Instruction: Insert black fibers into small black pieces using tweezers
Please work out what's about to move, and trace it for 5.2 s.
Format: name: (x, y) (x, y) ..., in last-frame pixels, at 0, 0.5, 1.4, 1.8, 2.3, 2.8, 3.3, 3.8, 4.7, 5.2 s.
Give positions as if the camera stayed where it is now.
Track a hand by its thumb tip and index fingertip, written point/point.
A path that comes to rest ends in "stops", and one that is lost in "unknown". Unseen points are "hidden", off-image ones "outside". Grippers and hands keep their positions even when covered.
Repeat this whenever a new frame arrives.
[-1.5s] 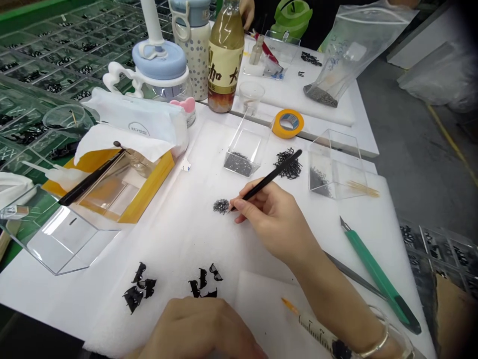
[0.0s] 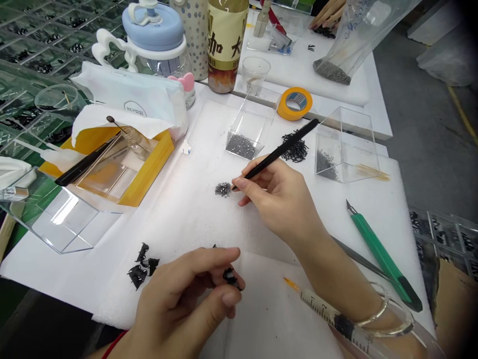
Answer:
black tweezers: (275, 155) (277, 158) (276, 171) (271, 181) (272, 192) (262, 208) (259, 213) (262, 208) stops
small black plastic piece: (231, 276) (219, 267) (226, 267) (237, 276) (249, 289) (250, 293) (251, 293) (246, 289) stops
left hand: (235, 290)/(243, 256) (226, 266)/(222, 261) (230, 270)/(219, 253) (235, 277)/(229, 241) (248, 292)/(248, 289) (249, 295)/(253, 294) (249, 295)/(258, 290) (244, 287)/(255, 284) (241, 286)/(253, 286) (239, 285)/(248, 287)
right hand: (237, 179)/(244, 176) (244, 176)/(254, 171) (247, 199)/(257, 189) (245, 251)/(252, 225) (257, 264)/(262, 245) (252, 272)/(252, 263) (251, 275)/(252, 266) (247, 274)/(253, 255) (244, 279)/(251, 250) (239, 269)/(247, 242)

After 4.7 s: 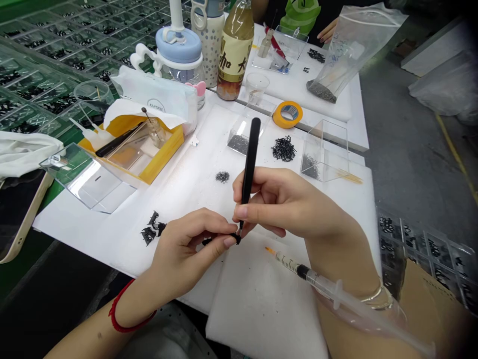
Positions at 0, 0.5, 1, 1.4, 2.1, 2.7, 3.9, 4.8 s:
black tweezers: (249, 175) (248, 173) (247, 172) (247, 172) (247, 170) (269, 149) (261, 156) (260, 156)
small black plastic piece: (234, 237) (233, 236) (233, 236) (231, 235) (228, 236) (155, 218) hidden hidden
small black plastic piece: hidden hidden hidden hidden hidden (195, 234) (196, 237) (207, 244)
left hand: (232, 239)/(240, 234) (230, 238)/(237, 233) (229, 238)/(236, 233) (230, 238)/(234, 234) (227, 240)/(231, 234) (159, 221)/(164, 208) (196, 238)/(205, 235) (209, 250)/(217, 235)
right hand: (234, 221)/(240, 204) (231, 214)/(238, 199) (232, 220)/(237, 200) (231, 219)/(237, 200) (229, 214)/(236, 196) (235, 167)/(244, 163) (230, 172)/(240, 170) (231, 170)/(238, 168)

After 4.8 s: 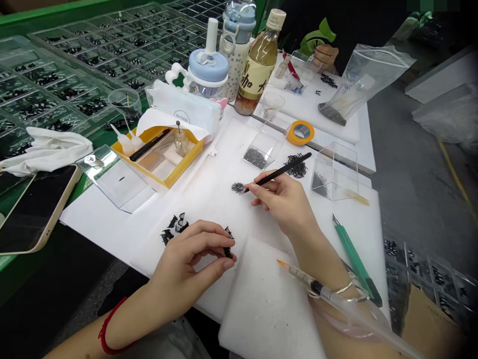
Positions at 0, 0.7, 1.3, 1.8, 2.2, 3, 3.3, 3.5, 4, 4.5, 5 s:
black tweezers: (278, 173) (277, 171) (276, 175) (255, 194) (256, 194) (259, 192) (256, 193) (256, 194) (255, 193) (256, 192) (255, 188)
small black plastic piece: (228, 252) (232, 254) (229, 250) (224, 238) stops
left hand: (229, 258)/(238, 245) (234, 262)/(239, 251) (233, 257)/(235, 247) (232, 244)/(230, 234) (235, 244)/(231, 235) (233, 243)/(231, 234) (233, 245)/(232, 235) (233, 246)/(232, 235) (233, 246)/(232, 237) (233, 246)/(231, 237) (231, 245)/(229, 237)
right hand: (249, 183)/(255, 182) (248, 183)/(256, 182) (249, 186)/(257, 185) (236, 216)/(241, 209) (235, 218)/(241, 210) (235, 220)/(241, 208) (233, 221)/(238, 210) stops

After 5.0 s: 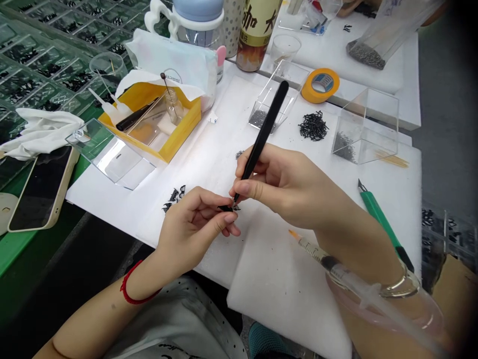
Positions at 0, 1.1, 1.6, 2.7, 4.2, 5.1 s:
black tweezers: (261, 143) (262, 139) (272, 131) (272, 134) (245, 161) (247, 156)
left hand: (235, 214)/(232, 205) (236, 215)/(230, 208) (229, 211)/(216, 209) (230, 212)/(219, 210) (233, 218)/(233, 207) (233, 214)/(228, 204)
right hand: (235, 184)/(241, 177) (231, 186)/(240, 179) (232, 179)/(242, 171) (229, 182)/(238, 174) (229, 183)/(239, 178) (229, 175)/(239, 170)

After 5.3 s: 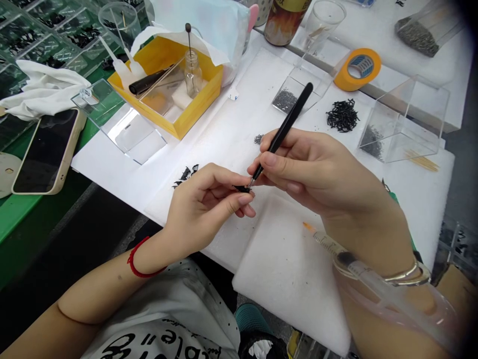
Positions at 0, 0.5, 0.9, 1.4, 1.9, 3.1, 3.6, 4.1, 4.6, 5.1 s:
black tweezers: (282, 134) (276, 138) (293, 123) (300, 114) (297, 116) (294, 120) (298, 118) (319, 107) (403, 130) (411, 158)
small black plastic piece: (243, 188) (246, 191) (242, 187) (239, 186) (240, 186) (241, 188) (242, 189) (242, 189) (244, 198) (294, 239)
left hand: (253, 199)/(254, 186) (250, 199)/(259, 188) (252, 197)/(254, 181) (251, 195)/(247, 182) (251, 196)/(247, 183) (252, 197)/(250, 185) (252, 198)/(250, 186) (252, 198)/(249, 186) (244, 205)/(250, 194) (291, 247)/(311, 237)
right hand: (258, 157)/(270, 153) (259, 162)/(268, 159) (265, 147)/(273, 142) (260, 153)/(266, 143) (254, 159)/(262, 150) (257, 159)/(262, 149) (255, 161)/(264, 152) (275, 145)/(283, 133) (341, 155)/(346, 154) (339, 165)/(343, 162)

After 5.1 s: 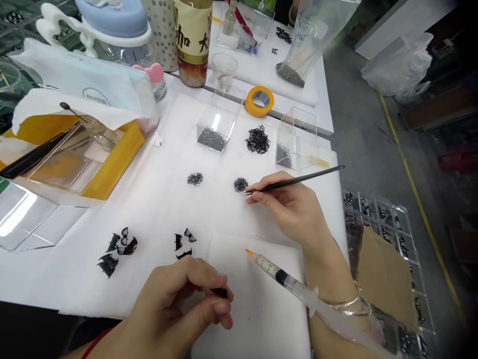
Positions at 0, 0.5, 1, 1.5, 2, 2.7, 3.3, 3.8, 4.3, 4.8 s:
black tweezers: (294, 181) (287, 172) (285, 170) (285, 170) (283, 170) (283, 171) (300, 181) (315, 200) (303, 206) (297, 205)
small black plastic piece: (220, 292) (225, 294) (226, 293) (227, 294) (226, 294) (227, 296) (227, 271) (227, 249) (227, 241) (227, 242)
left hand: (223, 299)/(229, 290) (228, 299)/(235, 299) (223, 303)/(231, 300) (223, 299)/(230, 297) (222, 297)/(231, 296) (228, 299)/(229, 299) unknown
right hand: (256, 191)/(257, 189) (250, 186)/(255, 184) (251, 185)/(257, 183) (250, 185)/(257, 184) (250, 186)/(257, 182) (252, 185)/(257, 182) (274, 190)/(273, 190) (282, 211)/(280, 210) (254, 221)/(262, 221) (247, 225)/(253, 225)

